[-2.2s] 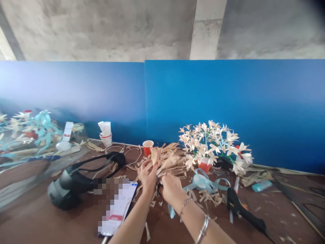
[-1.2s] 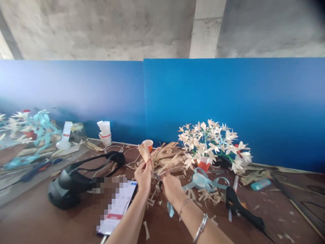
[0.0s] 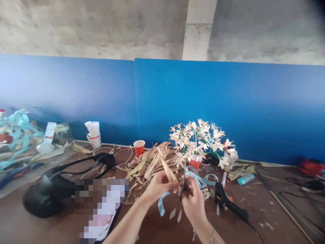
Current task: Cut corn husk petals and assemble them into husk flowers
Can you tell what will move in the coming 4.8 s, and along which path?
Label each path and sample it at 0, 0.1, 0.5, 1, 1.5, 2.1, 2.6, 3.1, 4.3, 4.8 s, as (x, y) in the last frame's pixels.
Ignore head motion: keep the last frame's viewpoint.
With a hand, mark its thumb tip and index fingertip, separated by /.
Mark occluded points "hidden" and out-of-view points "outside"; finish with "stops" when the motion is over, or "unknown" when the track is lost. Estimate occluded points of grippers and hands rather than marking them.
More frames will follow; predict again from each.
dried corn husk: (168, 171) (170, 173) (169, 174) (154, 161) (158, 163) (159, 163) (158, 161) (158, 162) (158, 162) (160, 164)
black-handled scissors: (183, 185) (186, 184) (186, 185) (179, 200) (176, 196) stops
left hand: (178, 184)/(177, 183) (178, 184)/(178, 181) (175, 185)/(176, 184) (162, 163)/(163, 169) (169, 166)/(167, 174) (168, 165)/(167, 173) (165, 164)/(165, 174) (164, 163)/(169, 171) (162, 164)/(163, 172) (165, 165)/(169, 174)
right hand: (180, 186)/(183, 178) (182, 185)/(186, 177) (182, 185)/(185, 177) (170, 197)/(172, 192) (170, 196)/(170, 193) (169, 195)/(171, 195) (169, 197)/(171, 195) (169, 200)/(171, 199) (172, 200)/(172, 200) (172, 203)/(173, 202)

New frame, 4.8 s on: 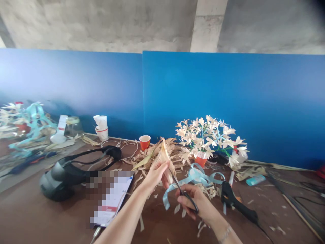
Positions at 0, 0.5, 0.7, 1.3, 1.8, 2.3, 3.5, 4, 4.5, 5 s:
dried corn husk: (166, 159) (166, 159) (166, 159) (165, 161) (165, 161) (164, 160) (166, 162) (171, 165) (172, 165) (163, 161)
left hand: (170, 161)/(174, 170) (170, 162)/(173, 173) (172, 165)/(171, 172) (170, 165)/(167, 169) (169, 165)/(167, 169) (169, 164)/(167, 168) (170, 162)/(168, 166) (175, 166)/(175, 169) (175, 166)/(175, 166) (166, 159)/(164, 158)
right hand: (178, 198)/(178, 197) (178, 200)/(179, 199) (178, 197)/(180, 198) (178, 203)/(179, 202) (177, 201)/(180, 202) (177, 202)/(180, 202) (177, 193)/(180, 193) (177, 193)/(180, 190) (176, 192)/(180, 190) (179, 196)/(181, 197)

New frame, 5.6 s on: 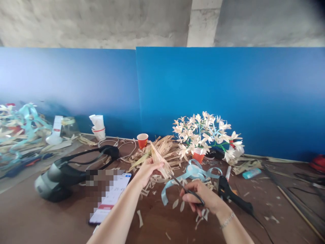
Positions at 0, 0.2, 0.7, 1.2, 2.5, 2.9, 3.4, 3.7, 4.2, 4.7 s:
dried corn husk: (159, 160) (161, 163) (163, 168) (165, 169) (171, 170) (172, 169) (172, 164) (165, 159) (162, 162) (166, 164)
black-handled scissors: (185, 189) (184, 191) (184, 192) (184, 192) (186, 183) (188, 182) (185, 182) (186, 186) (183, 190) (184, 191)
left hand: (164, 164)/(164, 163) (166, 167)/(165, 166) (166, 171)/(167, 172) (168, 172)/(168, 172) (177, 172)/(177, 171) (177, 171)/(176, 170) (177, 170)/(176, 168) (169, 164)/(167, 162) (165, 164)/(164, 162) (168, 168)/(166, 166)
right hand: (183, 198)/(181, 198) (182, 199)/(180, 201) (181, 201)/(180, 202) (182, 201)/(181, 203) (182, 180)/(182, 175) (182, 179)/(184, 175) (179, 184)/(179, 178) (177, 186)/(178, 183) (180, 198)/(179, 200) (180, 200)/(180, 201)

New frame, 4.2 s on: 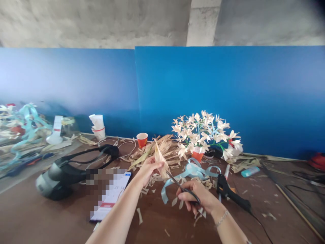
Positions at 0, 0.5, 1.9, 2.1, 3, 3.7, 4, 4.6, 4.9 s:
dried corn husk: (160, 160) (165, 162) (153, 156) (157, 155) stops
black-handled scissors: (182, 188) (183, 189) (188, 185) (189, 176) (188, 180) stops
small cut husk petal: hidden hidden hidden hidden (173, 177) (182, 178) (182, 178) (181, 176) (182, 173)
left hand: (165, 163)/(163, 161) (168, 167)/(166, 165) (154, 160)/(149, 150) (162, 163)/(164, 162) (172, 178)/(174, 179) (178, 176)/(183, 177) (179, 178)/(182, 180) (179, 176)/(181, 179) (178, 173)/(179, 176)
right hand: (179, 196)/(178, 198) (179, 198)/(179, 199) (181, 189)/(183, 182) (186, 180)/(188, 178) (190, 184)/(190, 179) (184, 178)/(185, 183) (185, 177)/(185, 182) (185, 177)/(184, 181) (187, 178)/(184, 168)

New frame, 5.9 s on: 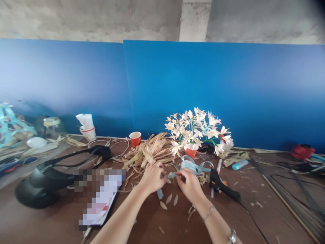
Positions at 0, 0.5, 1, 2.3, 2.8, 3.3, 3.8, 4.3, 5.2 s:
small cut husk petal: (169, 199) (169, 199) (169, 199) (169, 199) (169, 199) (169, 199) (169, 199) (169, 199) (173, 174)
small cut husk petal: (166, 174) (169, 173) (173, 173) (175, 172) (175, 173) (173, 170) hidden hidden hidden
left hand: (165, 176)/(165, 179) (167, 175)/(170, 178) (170, 173)/(172, 172) (171, 172)/(172, 176) (173, 174)/(173, 177) (170, 171)/(171, 174) (160, 164)/(161, 169) (159, 164)/(162, 165) (171, 176)/(173, 179)
right hand: (180, 176)/(176, 176) (180, 176)/(177, 178) (177, 172)/(177, 176) (184, 173)/(183, 176) (179, 174)/(176, 177) (179, 172)/(178, 168) (176, 177)/(173, 180) (173, 196)/(171, 196) (178, 176)/(177, 179)

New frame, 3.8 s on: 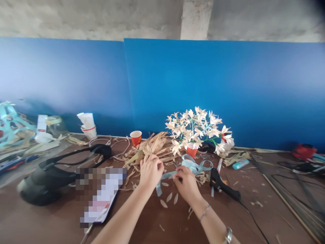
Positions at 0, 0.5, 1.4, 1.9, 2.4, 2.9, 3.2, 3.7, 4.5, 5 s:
small cut husk petal: (169, 197) (169, 197) (174, 173) (176, 170) (175, 172) (163, 161) (165, 163) (173, 170) (172, 171) (165, 162)
small cut husk petal: (176, 199) (176, 199) (176, 199) (176, 199) (176, 199) (176, 199) (175, 199) (176, 171) (174, 173) (166, 163)
left hand: (161, 163)/(162, 167) (159, 163)/(162, 163) (172, 175)/(173, 177) (171, 172)/(172, 175) (170, 172)/(170, 175) (164, 163)/(162, 168) (165, 163)/(163, 169) (173, 172)/(173, 176) (170, 173)/(173, 174) (163, 165)/(167, 166)
right hand: (177, 176)/(174, 179) (174, 194)/(172, 195) (178, 175)/(178, 178) (184, 172)/(182, 171) (182, 173)/(180, 176) (180, 187)/(175, 187) (179, 194)/(177, 199) (178, 175)/(176, 171) (179, 177)/(176, 178) (167, 201)/(163, 203)

